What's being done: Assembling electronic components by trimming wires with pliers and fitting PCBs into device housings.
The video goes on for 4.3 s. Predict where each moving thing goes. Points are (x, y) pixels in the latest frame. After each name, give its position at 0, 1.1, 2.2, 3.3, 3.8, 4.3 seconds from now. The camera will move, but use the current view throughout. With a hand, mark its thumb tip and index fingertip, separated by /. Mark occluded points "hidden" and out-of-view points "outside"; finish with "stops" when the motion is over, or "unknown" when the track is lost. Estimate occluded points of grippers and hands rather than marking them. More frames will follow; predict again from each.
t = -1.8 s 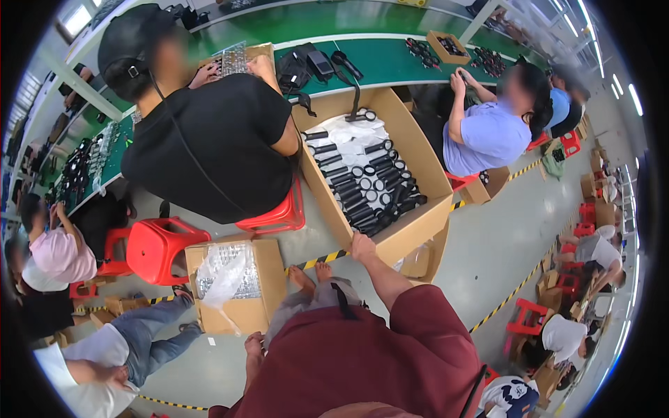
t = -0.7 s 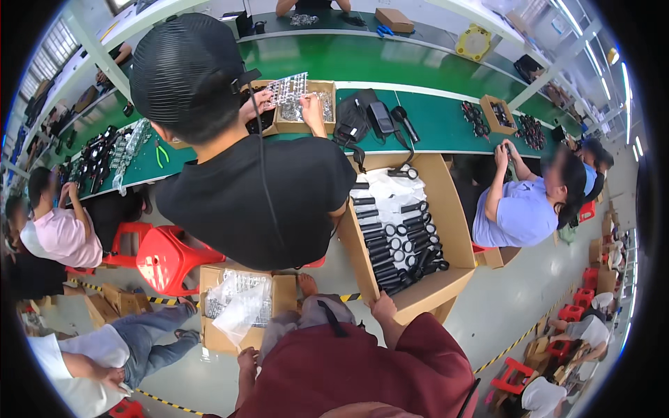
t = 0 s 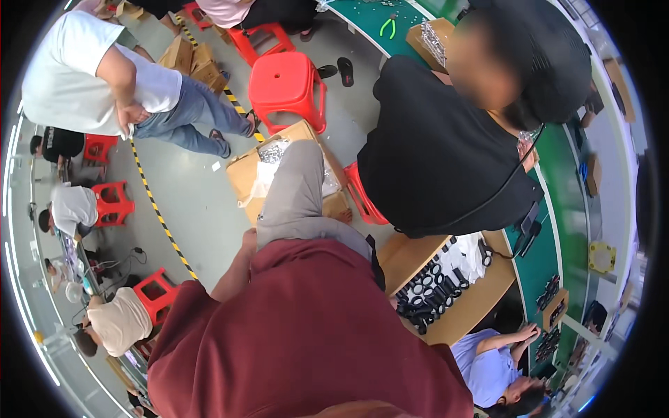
left hand: (271, 234)/(274, 234) (295, 164)/(296, 165) (279, 71)/(274, 72) (282, 72)/(277, 74) (277, 75)/(273, 75) (271, 81)/(268, 81)
right hand: (391, 301)/(396, 301) (412, 320)/(423, 318) (402, 73)/(415, 65) (367, 61)/(379, 42) (356, 50)/(368, 35) (347, 56)/(361, 50)

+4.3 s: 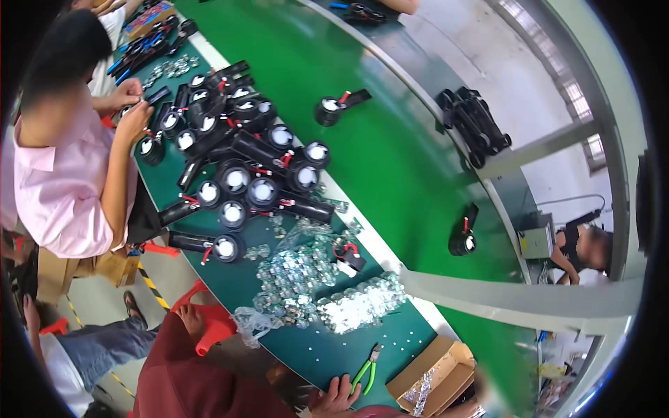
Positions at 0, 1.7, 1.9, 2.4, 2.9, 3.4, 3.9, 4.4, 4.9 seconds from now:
red plastic stool: (207, 322) (244, 359) stops
small round green circuit board: hidden hidden hidden hidden hidden hidden (300, 395) outside (265, 415)
left hand: (197, 311)/(192, 306) (277, 331)/(275, 331) (284, 324)/(283, 323) (300, 291)/(302, 289) (299, 330)/(299, 330) (303, 349)/(304, 350) (299, 395)/(306, 393) outside (259, 414)/(273, 414)
right hand: (317, 395)/(332, 377) outside (313, 417)/outside (322, 372)/(324, 368) (323, 397)/(331, 394) (318, 385)/(330, 385) (302, 412)/(314, 416) outside (257, 416)/outside

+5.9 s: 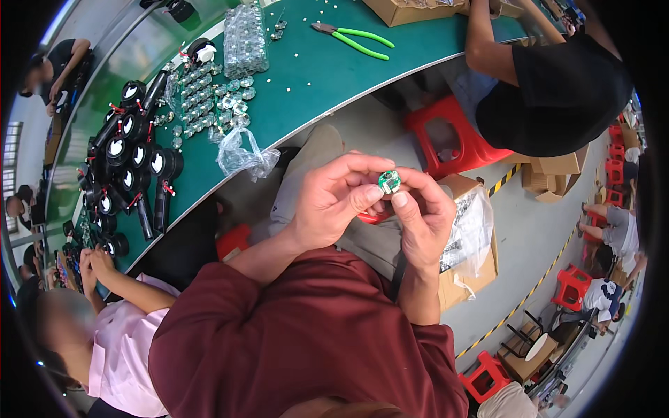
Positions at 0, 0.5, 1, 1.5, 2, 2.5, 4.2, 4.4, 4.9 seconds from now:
green-handled pliers: (351, 39) (351, 39) (351, 39) (351, 39) (351, 39) (348, 35) (363, 20) (357, 24) (339, 32)
small round green circuit board: (389, 182) (385, 185) (386, 177) (177, 160) (95, 228) hidden hidden hidden hidden
left hand: (376, 190)/(385, 161) (374, 196)/(377, 168) (375, 189)/(380, 167) (185, 172)/(170, 164) (96, 228)/(91, 232) (85, 220)/(83, 223) (212, 122)/(205, 118) (218, 122)/(210, 119) (193, 123)/(182, 123)
right hand: (397, 193)/(391, 171) (396, 193)/(385, 171) (394, 185)/(384, 165) (328, 102)/(324, 89) (346, 41)/(352, 22) (350, 41)/(354, 23) (360, 26)/(355, 8) (357, 27)/(353, 10) (310, 35)/(306, 21)

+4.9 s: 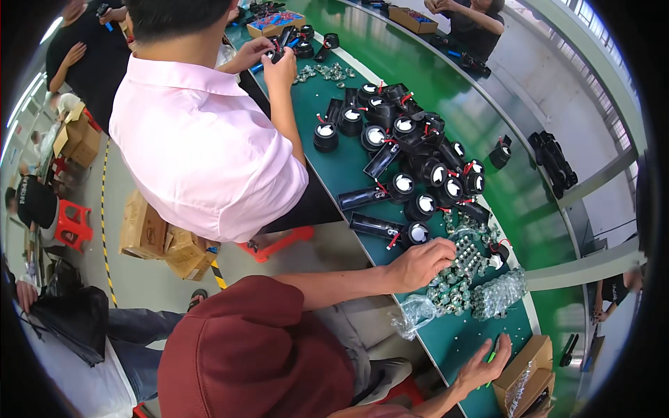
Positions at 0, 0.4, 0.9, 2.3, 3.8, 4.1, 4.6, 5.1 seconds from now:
small round green circuit board: hidden hidden (444, 281) hidden outside outside outside (435, 380)
small round green circuit board: hidden hidden (464, 289) hidden hidden hidden outside outside
left hand: (448, 266)/(450, 258) (442, 267)/(443, 261) (437, 274)/(439, 273) (443, 304)/(446, 297) outside outside outside (433, 392)/(434, 385)
right hand: (493, 342)/(504, 336) (462, 314)/(484, 298) (447, 300)/(470, 284) (447, 322)/(451, 317) outside outside outside outside

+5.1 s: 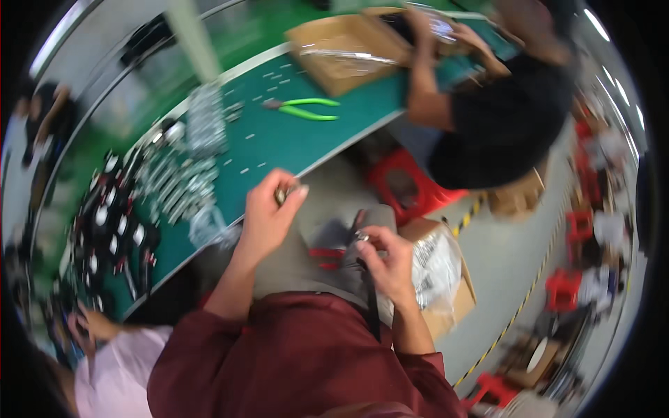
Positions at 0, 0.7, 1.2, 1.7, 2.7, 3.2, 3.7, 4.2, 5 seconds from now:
green-handled pliers: (301, 108) (277, 109) (302, 122) (316, 231) (303, 235) (301, 237) (301, 238) (302, 240) (303, 245)
small round green circuit board: (282, 194) (219, 170) (221, 194) (244, 219) (248, 243) (243, 244) (247, 246) stops
small round green circuit board: (362, 237) (231, 153) stops
left hand: (301, 191)/(292, 191) (229, 173)/(226, 155) (223, 200)/(213, 185) (244, 226)/(237, 207) (244, 251)/(248, 228) (245, 255)/(239, 228) (248, 257)/(240, 239) (252, 255)/(240, 232) (255, 257)/(242, 232)
right hand: (358, 242)/(361, 232) (284, 118)/(281, 98) (303, 127)/(309, 116) (316, 238)/(312, 226) (326, 247)/(303, 233) (322, 244)/(305, 230) (322, 247)/(310, 233) (324, 249)/(312, 235) (314, 258)/(314, 245)

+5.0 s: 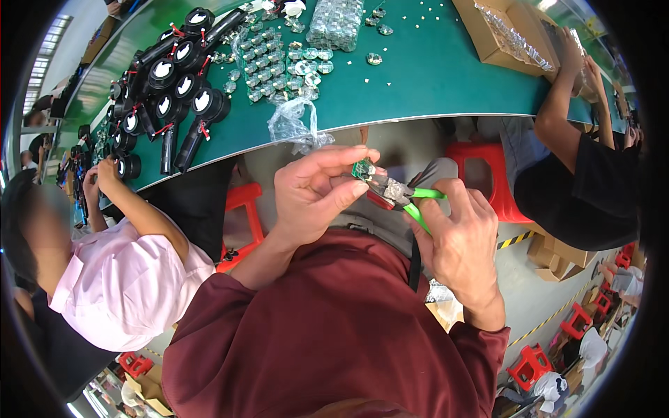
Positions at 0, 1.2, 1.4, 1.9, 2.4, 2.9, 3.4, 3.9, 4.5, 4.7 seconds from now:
small round green circuit board: (363, 169) (355, 172) (354, 171) (353, 170) (351, 169) stops
left hand: (360, 185)/(364, 150) (353, 186)/(357, 159) (350, 186)/(357, 158) (351, 183)/(357, 156) (349, 182)/(353, 155) (348, 180)/(350, 154) stops
right hand: (417, 219)/(428, 206) (409, 222)/(415, 206) stops

